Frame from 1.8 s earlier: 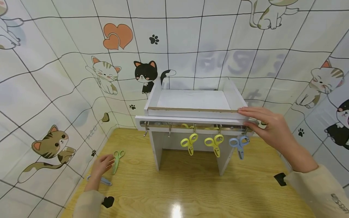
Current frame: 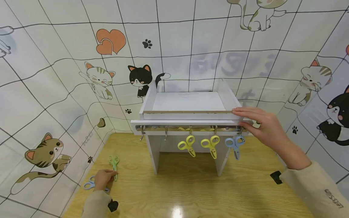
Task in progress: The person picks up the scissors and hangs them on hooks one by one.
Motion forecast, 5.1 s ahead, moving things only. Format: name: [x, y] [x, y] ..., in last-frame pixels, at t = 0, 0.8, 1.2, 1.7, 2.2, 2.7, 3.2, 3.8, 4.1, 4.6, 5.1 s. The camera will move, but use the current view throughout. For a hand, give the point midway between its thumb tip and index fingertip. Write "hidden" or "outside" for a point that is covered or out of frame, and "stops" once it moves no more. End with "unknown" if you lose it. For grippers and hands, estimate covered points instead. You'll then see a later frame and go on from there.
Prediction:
green scissors: [115, 166] [116, 146] [118, 133] [125, 131] [144, 141] [159, 150] [161, 151] [165, 145] stops
left hand: [117, 173] [120, 153] [123, 143] [130, 144] [149, 157] [162, 163] [164, 162] [162, 160] [154, 159] [132, 159] [104, 165]

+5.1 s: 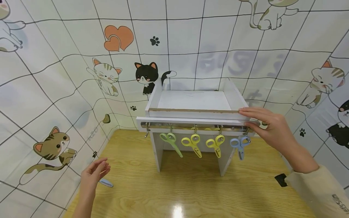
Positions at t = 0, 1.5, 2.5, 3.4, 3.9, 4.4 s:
blue scissors: [101, 180] [101, 180] [104, 177] [112, 162] [118, 142] [125, 139]
left hand: [109, 160] [102, 182] [107, 184] [116, 165] [124, 149] [130, 147]

